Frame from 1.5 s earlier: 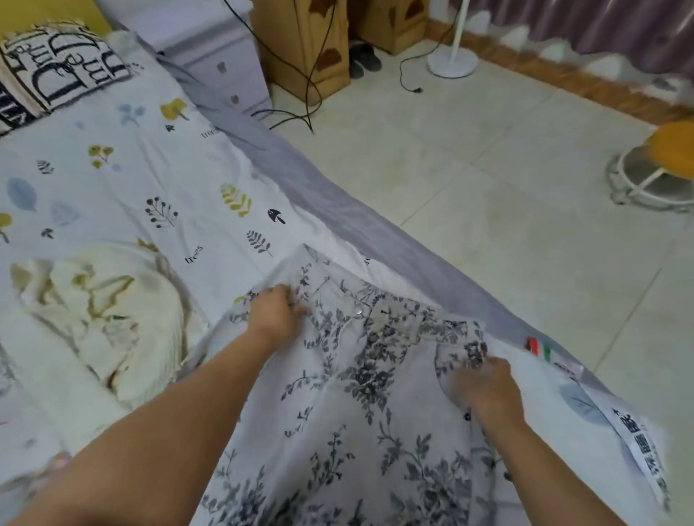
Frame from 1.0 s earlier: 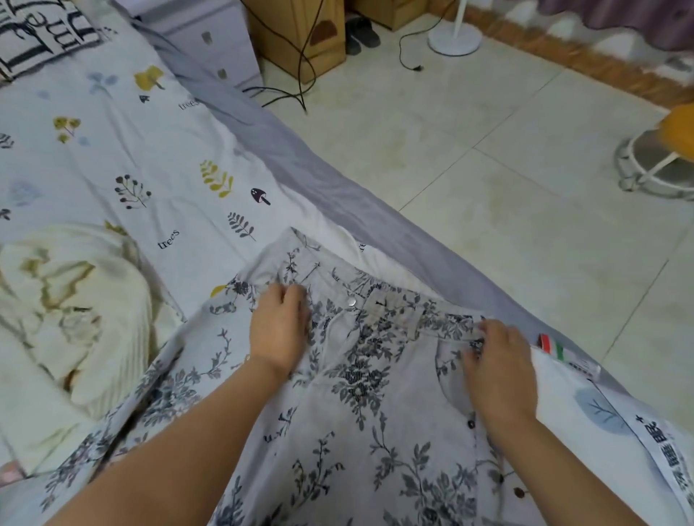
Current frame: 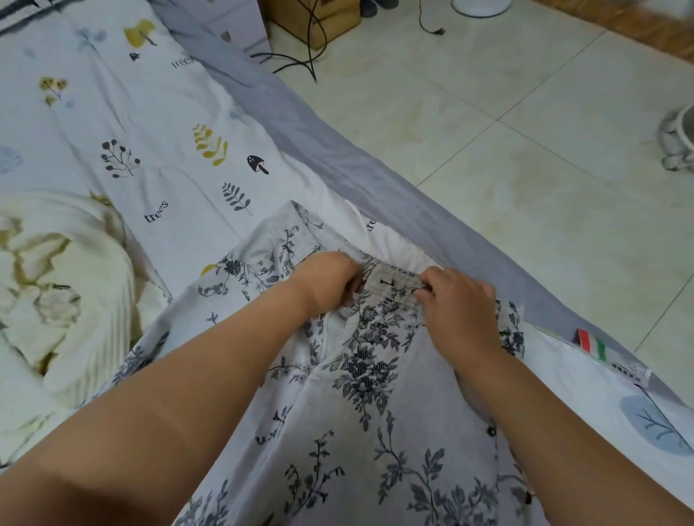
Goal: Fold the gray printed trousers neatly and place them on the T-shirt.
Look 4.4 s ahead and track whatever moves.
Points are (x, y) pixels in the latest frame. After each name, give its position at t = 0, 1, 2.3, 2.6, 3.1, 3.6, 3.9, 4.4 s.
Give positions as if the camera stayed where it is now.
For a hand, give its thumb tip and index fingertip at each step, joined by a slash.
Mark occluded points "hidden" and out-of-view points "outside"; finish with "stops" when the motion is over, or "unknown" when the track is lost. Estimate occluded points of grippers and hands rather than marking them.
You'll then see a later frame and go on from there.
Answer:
gray floral printed trousers: (342, 423) (291, 447) outside outside outside outside outside outside
left hand: (344, 284)/(350, 289) (369, 324)/(364, 283) outside outside unknown
right hand: (412, 284)/(419, 284) (380, 318)/(393, 273) outside outside outside outside outside outside

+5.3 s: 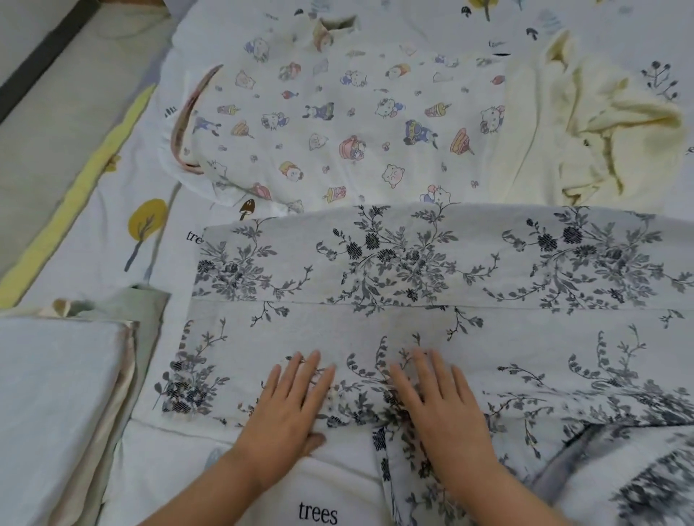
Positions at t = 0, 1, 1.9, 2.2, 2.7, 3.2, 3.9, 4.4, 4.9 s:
gray floral printed trousers: (520, 352) (550, 388) (609, 474) (586, 456) (553, 456) (477, 512) (442, 447) (441, 453) (463, 430)
left hand: (314, 466)/(322, 376) (364, 386)/(369, 360) outside outside (365, 515)/(349, 510) outside (187, 475)/(174, 479) (250, 481)/(224, 435) outside/(370, 486)
right hand: (437, 455)/(403, 366) (423, 381)/(422, 358) outside outside (495, 481)/(506, 477) (326, 460)/(315, 491) (365, 420)/(383, 412) (402, 452)/(425, 393) outside

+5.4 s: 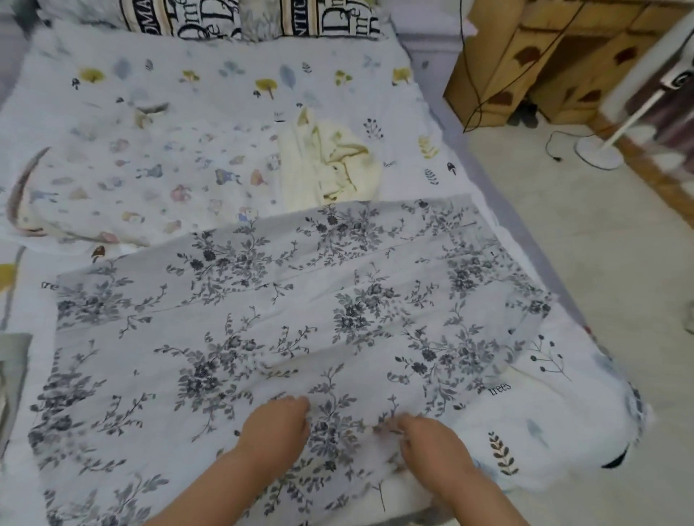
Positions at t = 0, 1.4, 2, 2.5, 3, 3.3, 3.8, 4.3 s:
gray floral printed trousers: (293, 336) (338, 312) (347, 257) (336, 266) (347, 254) (349, 255) (382, 246) (382, 283)
left hand: (308, 405)/(311, 411) (429, 348)/(433, 348) (372, 228)/(370, 234) (343, 220)/(337, 223) (351, 198)/(348, 201) (366, 206)/(357, 207) (390, 213)/(386, 215) (395, 247)/(394, 243)
right hand: (406, 428)/(392, 419) (513, 316)/(495, 309) (488, 207)/(489, 208) (458, 218)/(467, 210) (472, 227)/(486, 228) (467, 224)/(481, 232) (519, 249)/(539, 259) (512, 275)/(518, 286)

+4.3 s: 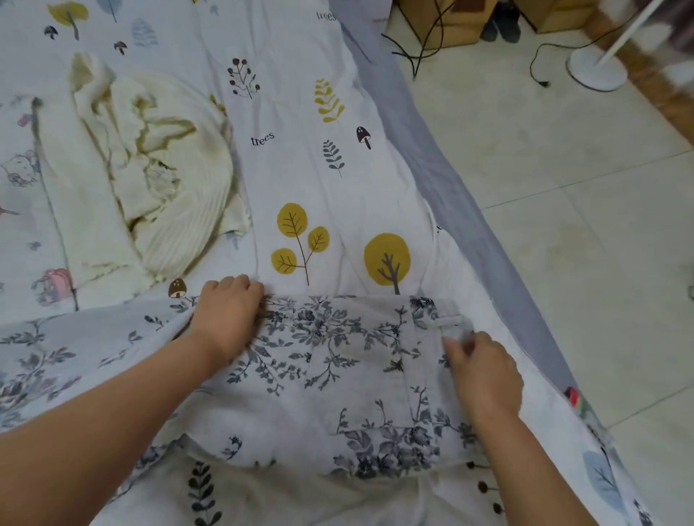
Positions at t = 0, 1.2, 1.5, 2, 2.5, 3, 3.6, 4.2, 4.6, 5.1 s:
gray floral printed trousers: (217, 390) (178, 395) (146, 421) (67, 460) (15, 479) outside (27, 437) (4, 444) outside outside
left hand: (254, 303)/(257, 294) (235, 346)/(251, 310) (190, 386)/(199, 369) outside outside outside outside outside outside outside
right hand: (451, 336)/(462, 345) (333, 350)/(341, 305) (333, 367)/(333, 343) (155, 507)/(123, 503) outside/(41, 519) outside (51, 336)/(76, 318) (55, 330)/(82, 318) outside/(5, 332) outside

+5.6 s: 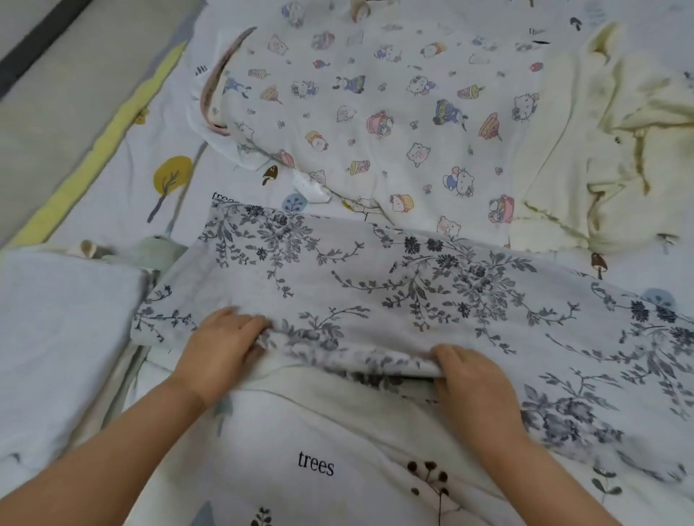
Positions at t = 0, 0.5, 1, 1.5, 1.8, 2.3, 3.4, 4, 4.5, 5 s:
gray floral printed trousers: (466, 325) (471, 333) (466, 344) (478, 362) (473, 368) (487, 372) (518, 380) (491, 375) (427, 362) (404, 359)
left hand: (248, 360)/(258, 333) (236, 346)/(242, 335) (285, 412)/(321, 365) (385, 471)/(390, 404) (448, 472)/(452, 409) (555, 501)/(585, 437) (535, 436)/(509, 382) (389, 389)/(390, 357) (185, 355)/(159, 366) (193, 338)/(170, 330)
right hand: (439, 398)/(431, 366) (448, 438)/(432, 398) (454, 484)/(432, 422) (500, 452)/(498, 392) (540, 465)/(560, 415) outside (601, 467)/(630, 417) (510, 432)/(498, 411) (331, 354)/(326, 323) (303, 361)/(308, 313)

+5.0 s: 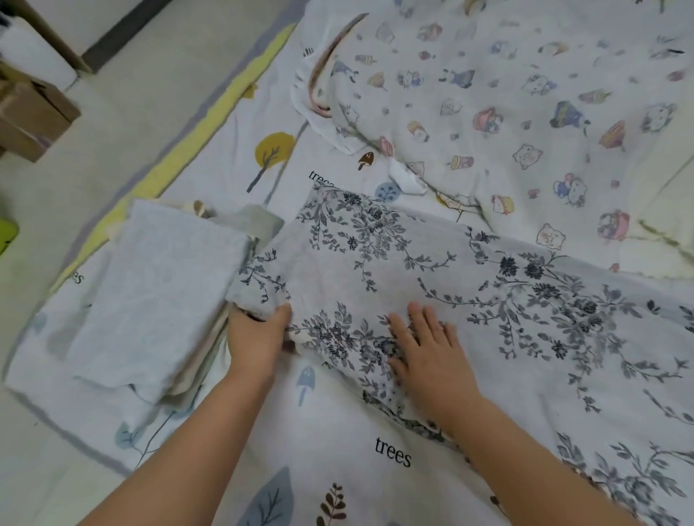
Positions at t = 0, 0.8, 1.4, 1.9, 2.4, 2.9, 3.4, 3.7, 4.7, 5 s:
gray floral printed trousers: (499, 363) (593, 382) (655, 414) outside outside outside (693, 440) (690, 441) outside outside
left hand: (285, 307)/(262, 296) (451, 425)/(470, 415) (458, 393)/(456, 348) (492, 365)/(474, 337) (507, 373)/(489, 370) (564, 277)/(522, 272) (515, 256)/(496, 263) (514, 243)/(498, 249) (578, 418)/(558, 366) (613, 418)/(608, 357)
right hand: (388, 347)/(397, 302) (442, 328)/(455, 306) (574, 355)/(562, 380) outside outside (457, 458)/(464, 387) (449, 493)/(436, 437) (465, 442)/(471, 396) outside (632, 408)/(682, 378)

